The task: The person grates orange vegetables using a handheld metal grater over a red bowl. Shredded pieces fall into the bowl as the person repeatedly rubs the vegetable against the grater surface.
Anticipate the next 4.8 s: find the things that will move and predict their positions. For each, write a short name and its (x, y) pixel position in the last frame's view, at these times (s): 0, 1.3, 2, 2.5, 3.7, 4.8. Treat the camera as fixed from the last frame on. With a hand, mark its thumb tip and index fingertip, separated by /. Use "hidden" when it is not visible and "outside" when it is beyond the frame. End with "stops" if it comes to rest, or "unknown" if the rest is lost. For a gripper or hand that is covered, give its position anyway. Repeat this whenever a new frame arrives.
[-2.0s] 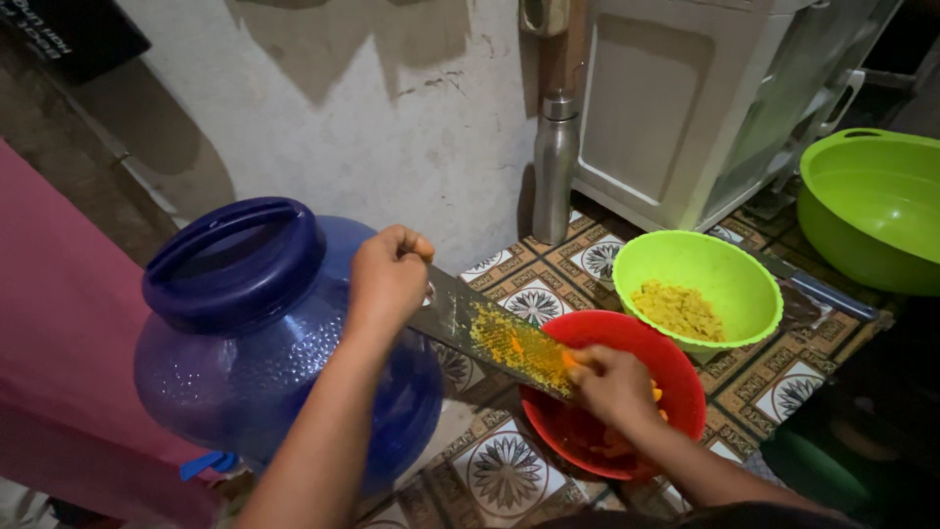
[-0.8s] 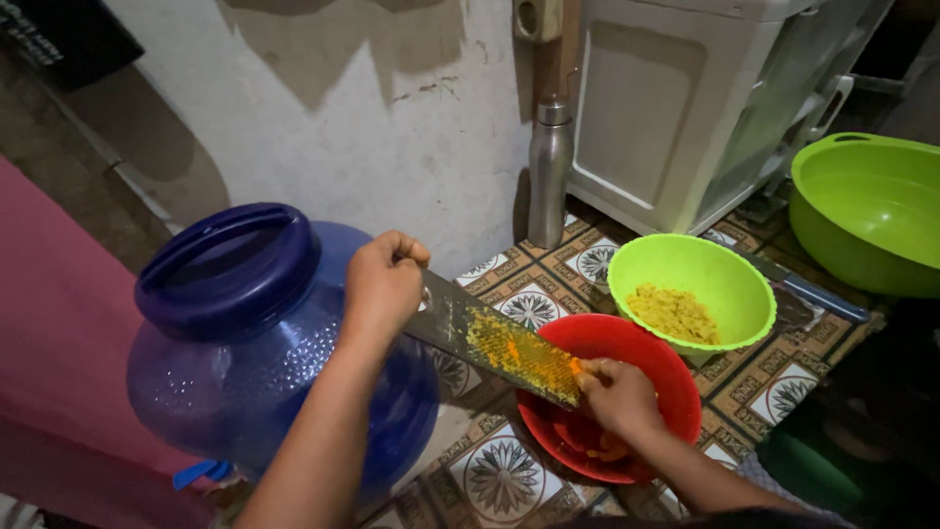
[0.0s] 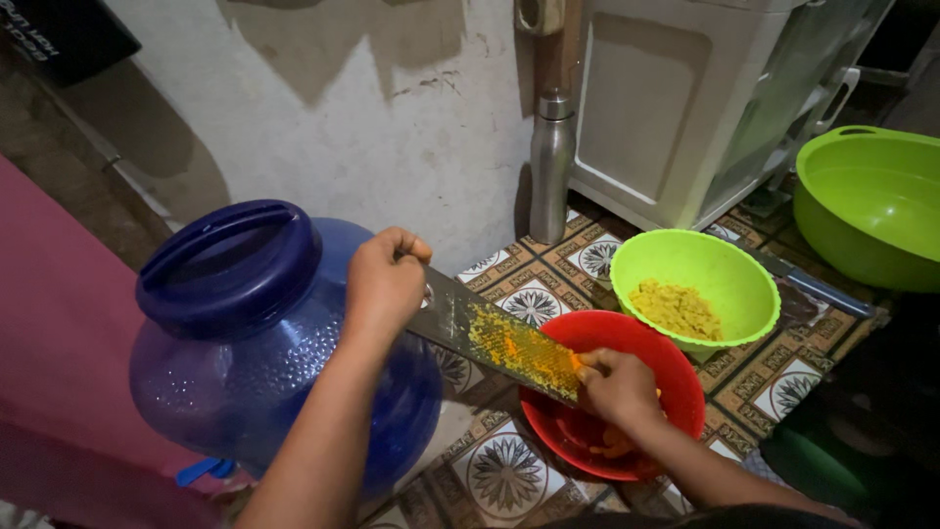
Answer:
orange turmeric piece: (577, 361) (521, 341) (584, 367) (579, 367) (533, 352) (533, 349)
right hand: (579, 366)/(581, 355) (534, 352)/(534, 336) (587, 376)/(589, 369) (584, 374)/(586, 368) (543, 361)/(541, 350) (545, 361)/(545, 348)

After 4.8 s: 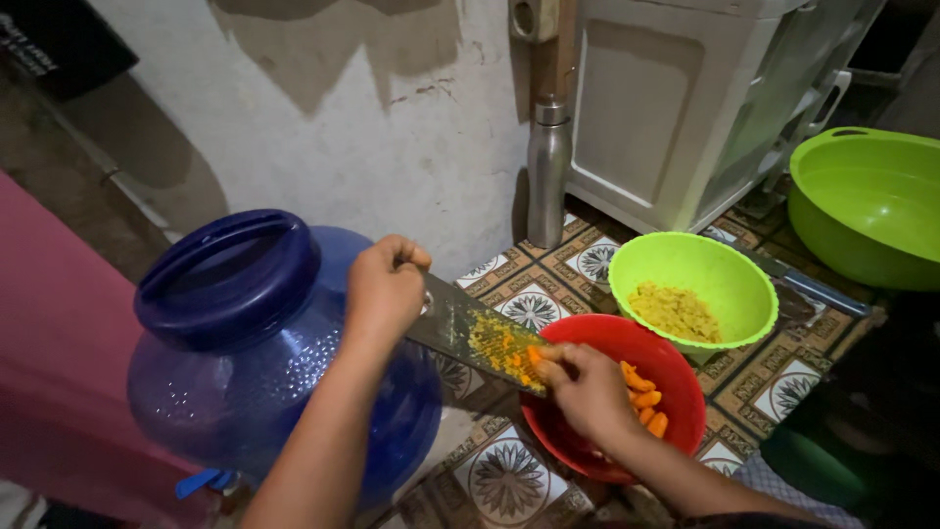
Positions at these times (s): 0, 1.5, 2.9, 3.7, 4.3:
orange turmeric piece: (535, 356) (575, 366) (576, 366) (582, 370) (557, 360)
right hand: (546, 368)/(546, 354) (580, 378)/(579, 363) (587, 381)/(582, 366) (583, 379)/(574, 363) (560, 371)/(555, 355)

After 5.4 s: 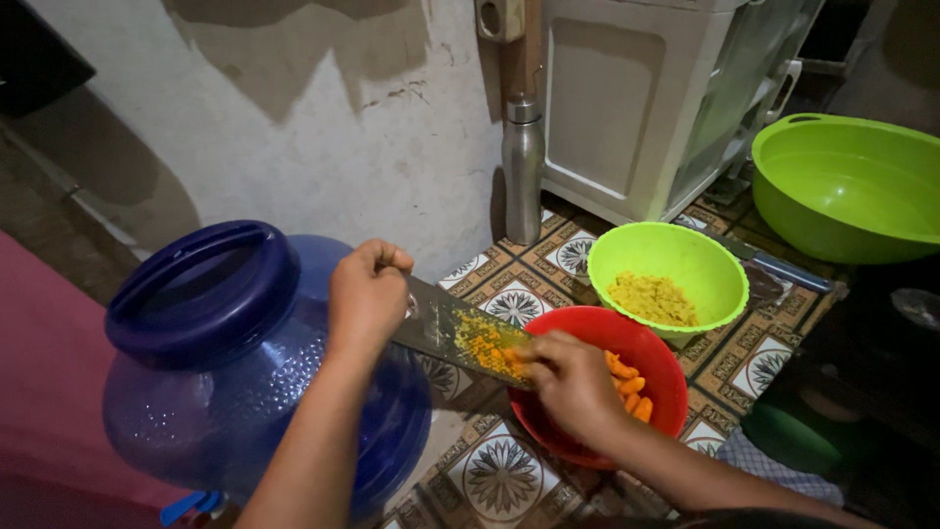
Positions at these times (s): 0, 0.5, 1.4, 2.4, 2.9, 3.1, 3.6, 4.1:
orange turmeric piece: (514, 357) (508, 356) (528, 353) (559, 361) (520, 347) (539, 356) (529, 352) (519, 339)
right hand: (538, 370)/(530, 357) (530, 370)/(524, 359) (540, 360)/(531, 348) (574, 365)/(569, 353) (536, 362)/(530, 353) (552, 370)/(548, 359) (542, 367)/(534, 355) (531, 346)/(523, 336)

